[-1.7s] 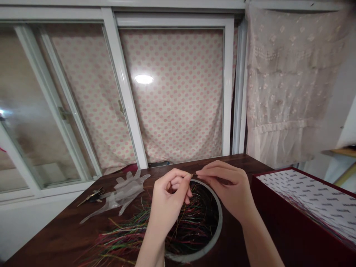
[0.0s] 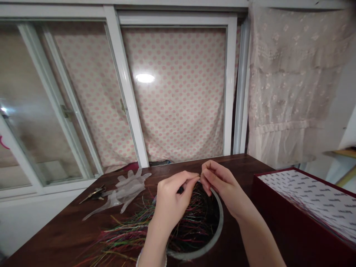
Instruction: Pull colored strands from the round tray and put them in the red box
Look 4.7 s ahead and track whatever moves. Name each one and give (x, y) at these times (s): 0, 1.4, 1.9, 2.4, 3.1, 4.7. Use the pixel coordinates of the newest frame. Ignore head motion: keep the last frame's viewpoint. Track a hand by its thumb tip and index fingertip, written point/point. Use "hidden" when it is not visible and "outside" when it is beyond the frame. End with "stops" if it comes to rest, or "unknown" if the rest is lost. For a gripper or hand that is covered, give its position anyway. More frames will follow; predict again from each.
thin dark strand: (200, 177) (182, 175) (173, 172) (168, 175) (161, 180) (347, 221)
left hand: (195, 180)/(201, 182) (178, 165)/(178, 163) (161, 163)/(161, 160) (154, 164)/(154, 162) (138, 167)/(136, 164) unknown
right hand: (203, 168)/(206, 179) (188, 181)/(177, 184) (185, 179)/(175, 170) (183, 185)/(173, 177) (185, 188)/(169, 192) outside

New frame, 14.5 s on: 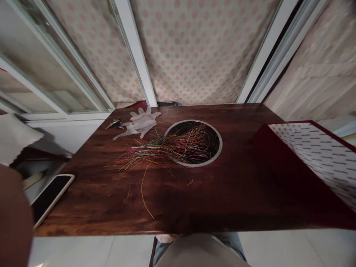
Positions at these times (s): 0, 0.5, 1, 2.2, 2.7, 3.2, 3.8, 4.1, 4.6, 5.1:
long yellow strand: (142, 191) (142, 191) (142, 191) (142, 191) (142, 191) (141, 187) (171, 174) (171, 171) (178, 162) (174, 166)

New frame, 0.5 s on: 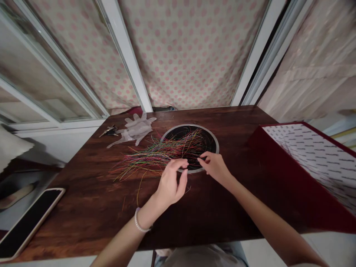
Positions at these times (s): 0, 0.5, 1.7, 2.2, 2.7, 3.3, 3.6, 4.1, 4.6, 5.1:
long yellow strand: (137, 197) (137, 197) (137, 197) (137, 197) (138, 197) (168, 181) (169, 178) (175, 168) (171, 173) (168, 175)
left hand: (186, 173)/(189, 165) (179, 174)/(185, 172) (179, 165)/(187, 168) unknown
right hand: (198, 159)/(200, 160) (200, 160)/(202, 165) (184, 186)/(188, 193) (155, 184)/(148, 186) (141, 170)/(142, 175) (192, 170)/(191, 171) (193, 172)/(191, 171) (198, 168)/(197, 167) (197, 169)/(196, 171) (197, 172)/(195, 173)

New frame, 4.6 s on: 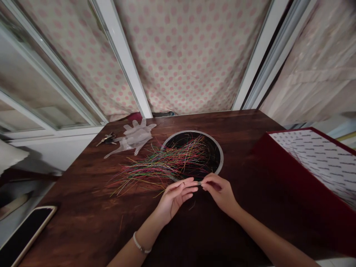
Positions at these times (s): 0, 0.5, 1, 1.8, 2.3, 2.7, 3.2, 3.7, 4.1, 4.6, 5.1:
long yellow strand: (174, 185) (171, 188) (166, 198) (171, 211) (166, 225) (167, 230) (170, 230) (175, 232) (176, 233) (176, 234) (174, 230)
left hand: (186, 184)/(192, 179) (187, 188)/(191, 186) (189, 193)/(193, 196) (193, 201)/(200, 206) (196, 207)/(200, 215) (197, 206)/(197, 210) (197, 205)/(196, 210) (196, 201)/(194, 204) (197, 201)/(195, 205) (197, 202)/(195, 206) (199, 207)/(196, 211)
right hand: (203, 184)/(202, 186) (203, 187)/(201, 189) (204, 189)/(200, 193) (205, 195)/(203, 198) (202, 202)/(200, 206) (201, 200)/(199, 198) (202, 196)/(199, 195) (202, 195)/(200, 194) (201, 197)/(199, 200) (201, 197)/(197, 201) (201, 200)/(196, 205)

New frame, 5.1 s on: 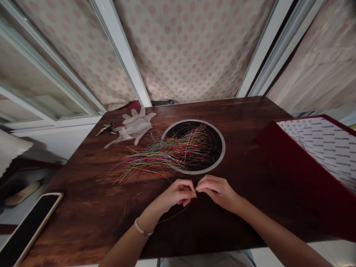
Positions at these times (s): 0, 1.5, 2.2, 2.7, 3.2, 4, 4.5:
left hand: (199, 195)/(196, 198) (199, 189)/(196, 194) (198, 189)/(196, 193) (197, 189)/(195, 193) (196, 188)/(195, 192) (195, 184)/(193, 189) (196, 188)/(195, 191)
right hand: (201, 189)/(196, 193) (199, 184)/(201, 189) (201, 183)/(196, 181) (200, 187)/(196, 187) (204, 183)/(196, 183) (203, 185)/(193, 176) (202, 186)/(193, 177)

